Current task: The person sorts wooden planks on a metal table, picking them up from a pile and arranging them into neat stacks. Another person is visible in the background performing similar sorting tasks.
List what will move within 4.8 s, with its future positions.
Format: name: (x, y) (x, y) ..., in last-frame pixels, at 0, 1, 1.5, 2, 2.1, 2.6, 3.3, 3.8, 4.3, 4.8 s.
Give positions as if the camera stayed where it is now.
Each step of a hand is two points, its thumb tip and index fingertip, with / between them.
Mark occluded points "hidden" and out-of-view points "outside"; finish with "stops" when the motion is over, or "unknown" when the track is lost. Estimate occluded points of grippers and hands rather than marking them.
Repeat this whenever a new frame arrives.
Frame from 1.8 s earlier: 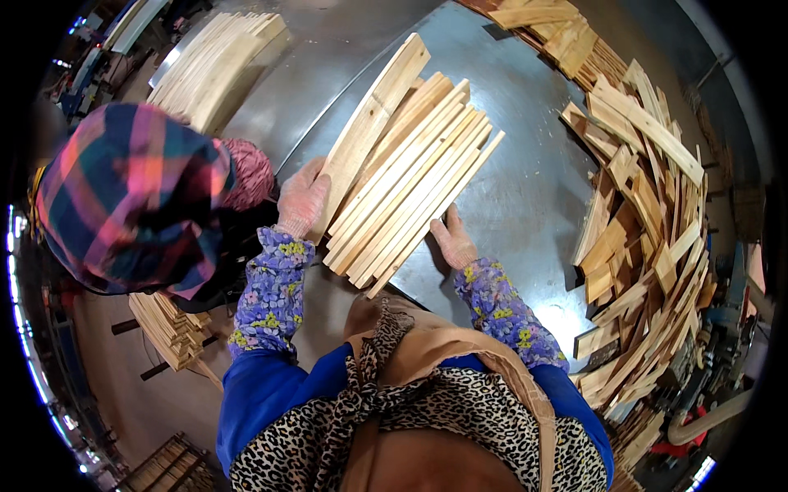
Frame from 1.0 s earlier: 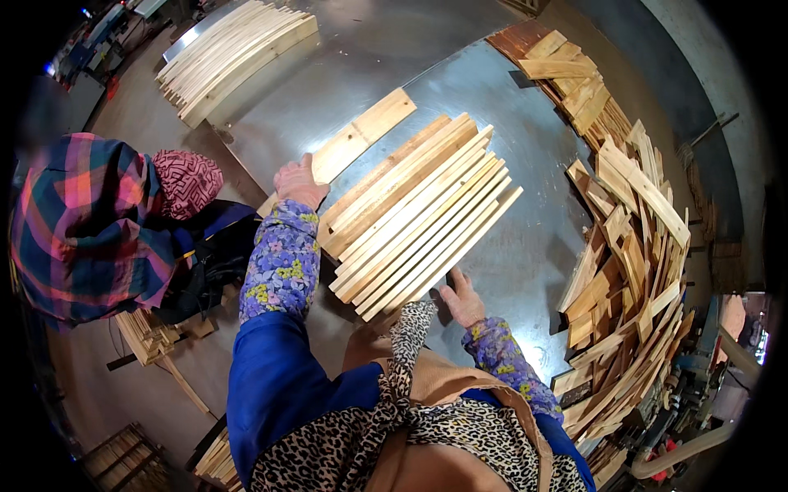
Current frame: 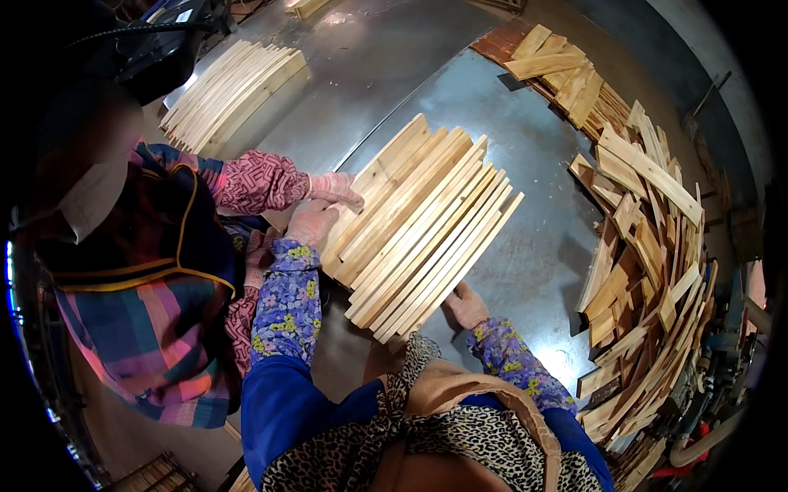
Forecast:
wide pale plank: (376, 176) (262, 142) (262, 142) (262, 142) (262, 142) hidden hidden hidden hidden hidden
large bundle of pale planks: (428, 234) (435, 240) (473, 217) (436, 214) (409, 225) (401, 224) (403, 213) (282, 128) stops
left hand: (338, 210)/(341, 198) (410, 219)/(403, 216) (458, 224)/(456, 185) (399, 214)/(392, 167) (375, 238)/(376, 214) (349, 223)/(349, 217) (349, 218)/(329, 197) (508, 343)/(509, 327) (549, 321)/(543, 305) (627, 245)/(644, 234)
right hand: (444, 290)/(449, 278) (478, 256)/(465, 263) (494, 253)/(504, 239) (488, 221)/(487, 200) (441, 254)/(461, 224) (414, 272)/(428, 250) (462, 311)/(457, 303) (571, 301)/(591, 291) (572, 348)/(579, 334) (649, 302)/(642, 290)

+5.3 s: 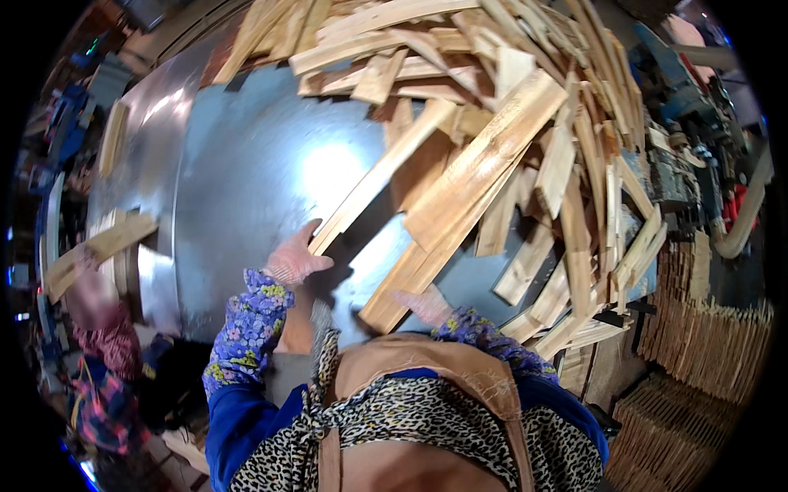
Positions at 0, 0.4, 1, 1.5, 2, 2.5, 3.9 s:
orange-brown plank: (382, 175) (243, 251) (234, 259) (228, 265) (211, 263) (170, 114) (170, 114)
tan plank with dark bands: (433, 256) (384, 227) (239, 269) (245, 260) (244, 261) (252, 249) hidden
tan streaked plank: (486, 157) (351, 152) (314, 156) (300, 213) (248, 249) (254, 241) hidden
left hand: (325, 256)/(320, 222) (248, 305)/(279, 298) (255, 311)/(274, 304) (259, 305)/(276, 296) (229, 302)/(239, 287) (213, 220)/(200, 215) (295, 264)/(330, 268)
right hand: (394, 292)/(391, 282) (359, 302)/(368, 301) (284, 249)/(305, 229) (296, 255)/(314, 217) (261, 291)/(276, 255) (267, 288)/(284, 253) (483, 214)/(503, 197)

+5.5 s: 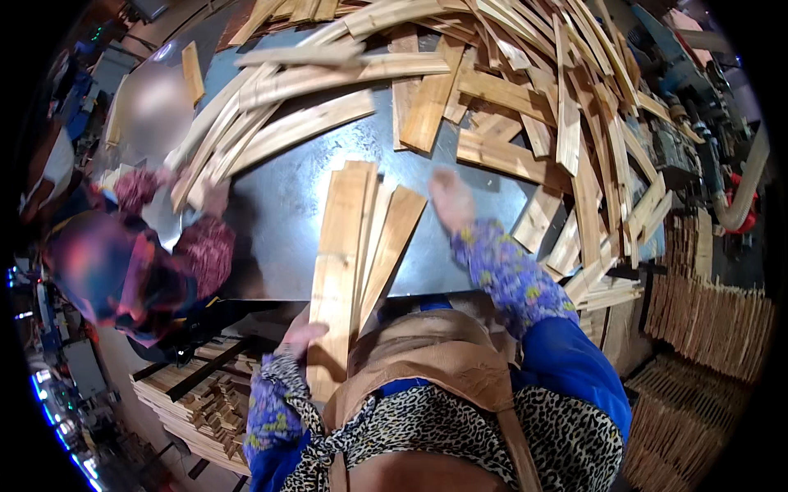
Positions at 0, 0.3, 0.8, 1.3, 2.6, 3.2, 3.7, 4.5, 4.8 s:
small bundle of planks: (351, 271) (309, 235) (325, 196) (320, 178) (319, 145) (311, 180) (284, 210) (284, 203) (284, 203)
amber plank: (433, 93) (453, 75) (472, 136) (383, 141) hidden hidden hidden hidden hidden
pinkish tan plank: (405, 92) (405, 92) (405, 92) (405, 92) (341, 160) hidden hidden hidden hidden
brown-streaked plank: (511, 160) (511, 160) (511, 160) (511, 160) (436, 58) (339, 160) hidden hidden hidden
golden plank: (507, 95) (507, 95) (507, 95) (507, 95) (507, 95) (507, 95) (507, 95) (498, 135) (480, 165)
left hand: (323, 326)/(329, 304) (337, 321)/(298, 293) (347, 252)/(307, 235) (352, 238)/(307, 219) (361, 239)/(321, 212) (284, 224)/(310, 204) (279, 231)/(296, 234) (332, 249)/(325, 236) (446, 239)/(430, 211)
right hand: (427, 175)/(435, 173) (428, 114)/(427, 119) (443, 250)/(447, 232) (400, 268)/(407, 252) (420, 58)/(442, 66) (350, 207)/(360, 193) (323, 241)/(326, 208) (519, 119)/(505, 129) (475, 159)/(464, 163)

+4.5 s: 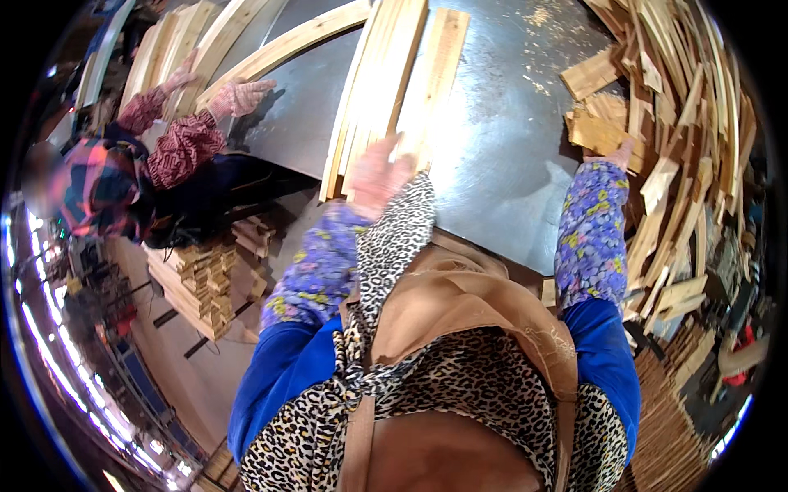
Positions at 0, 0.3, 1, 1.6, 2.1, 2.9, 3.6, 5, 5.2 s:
golden plank: (606, 138) (580, 154) (478, 160) (464, 135) (460, 146) (448, 122) (492, 126) hidden hidden
pale pinkish plank: hidden hidden hidden (604, 112) (595, 116) (514, 146) (524, 131) (497, 138) (522, 172)
left hand: (407, 155)/(404, 139) (523, 204)/(520, 169) (476, 147)/(476, 140) (449, 120)/(455, 120) (452, 125)/(460, 130) (439, 101)/(440, 97) (480, 178)/(476, 168) (301, 294)/(294, 289) (376, 239)/(369, 220)
right hand: (630, 137)/(612, 137) (577, 146)/(563, 142) (617, 152)/(604, 149) (544, 180)/(545, 181) (578, 139)/(566, 160) (499, 197)/(520, 183) (516, 169)/(541, 161) (483, 171)/(528, 145) (513, 191)/(531, 182)

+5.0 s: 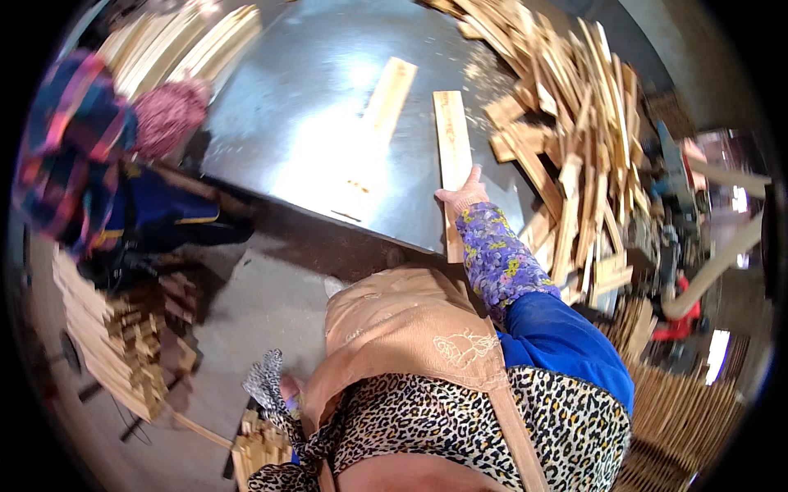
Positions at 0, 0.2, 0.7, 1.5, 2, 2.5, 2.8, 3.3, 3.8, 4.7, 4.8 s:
pale knotted plank: (376, 135) (376, 135) (376, 135) (358, 107) (360, 92) hidden hidden hidden hidden hidden hidden
pale pinkish plank: (454, 166) (480, 191) (457, 165) (371, 104) (378, 101) hidden hidden hidden hidden hidden hidden
brown grained plank: hidden hidden (571, 207) (443, 153) (368, 138) (386, 97) (386, 97) (386, 97) hidden hidden hidden
cream plank with small knots: hidden hidden (569, 170) (569, 170) (576, 165) (519, 183) (488, 246) (587, 340) (526, 340) hidden hidden
long two-tone plank: hidden hidden hidden hidden hidden hidden hidden (609, 266) (629, 256) (539, 188) (528, 177)
left hand: (266, 351)/(254, 347) (364, 263)/(352, 246) (423, 189)/(397, 177) (363, 124)/(358, 113) (359, 156)/(331, 135) (448, 164)/(461, 136) (473, 238)/(509, 234) (563, 341)/(568, 336) (599, 271)/(612, 254) (500, 237)/(486, 217) (482, 235)/(468, 215)
right hand: (446, 194)/(478, 170) (477, 206)/(484, 200) (554, 229)/(576, 222) (444, 168)/(437, 166) (550, 181)/(573, 186) (517, 200)/(506, 214) (498, 316)/(499, 312) (571, 336)/(558, 338) (530, 338)/(521, 333) (521, 247)/(543, 222) (515, 238)/(539, 214)

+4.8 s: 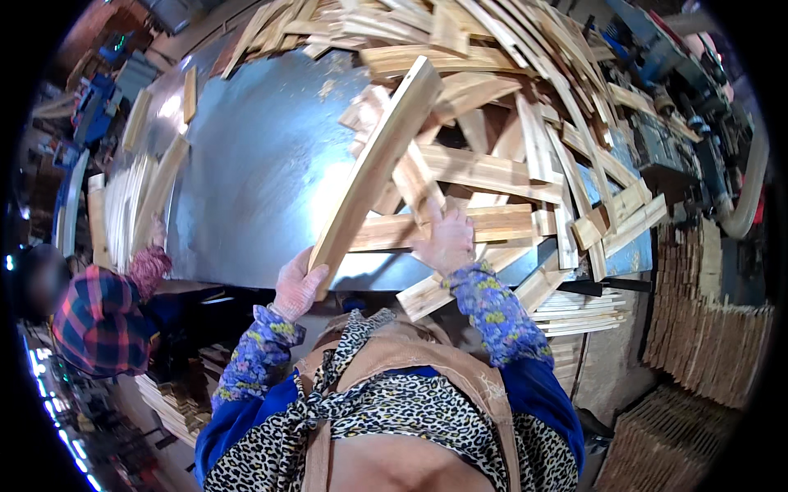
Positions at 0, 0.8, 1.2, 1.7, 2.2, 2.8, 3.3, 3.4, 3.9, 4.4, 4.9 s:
long two-tone plank: (373, 172) (282, 211) (287, 206) (277, 188) (295, 201) hidden hidden hidden hidden hidden hidden
orange striped plank: (437, 228) (422, 229) (303, 205) (294, 192) (311, 203) hidden hidden hidden hidden hidden hidden
beige knotted plank: (490, 173) (490, 173) (490, 173) (475, 179) (343, 216) hidden hidden hidden hidden hidden hidden
brown plank: hidden (410, 146) (410, 146) (410, 146) (400, 143) (324, 218) hidden hidden hidden hidden hidden
narrow bundle of planks: hidden hidden hidden hidden hidden (303, 207) (263, 217) (259, 212) (253, 226) (260, 213) (262, 214)
light wooden plank: hidden hidden hidden (270, 121) (270, 121) (270, 121) (323, 143) (269, 158) hidden hidden hidden
pale yellow plank: hidden hidden hidden hidden hidden hidden hidden hidden (381, 209) (310, 222) (270, 224)
left hand: (326, 266)/(324, 247) (272, 243)/(289, 249) (278, 236)/(305, 239) (269, 211)/(304, 217) (288, 220)/(322, 219) (288, 231)/(314, 234) (262, 259)/(248, 238) (259, 273)/(235, 246) (271, 266)/(241, 237) (274, 267)/(250, 235) (278, 263)/(255, 227)
right hand: (417, 240)/(437, 198) (438, 248)/(429, 208) (287, 189)/(301, 201) (458, 184)/(455, 150) (349, 154)/(366, 137) (318, 200)/(345, 207) (388, 181)/(403, 141) (351, 196)/(367, 163) (310, 199)/(322, 173) (309, 219)/(329, 202) (425, 233)/(463, 229)

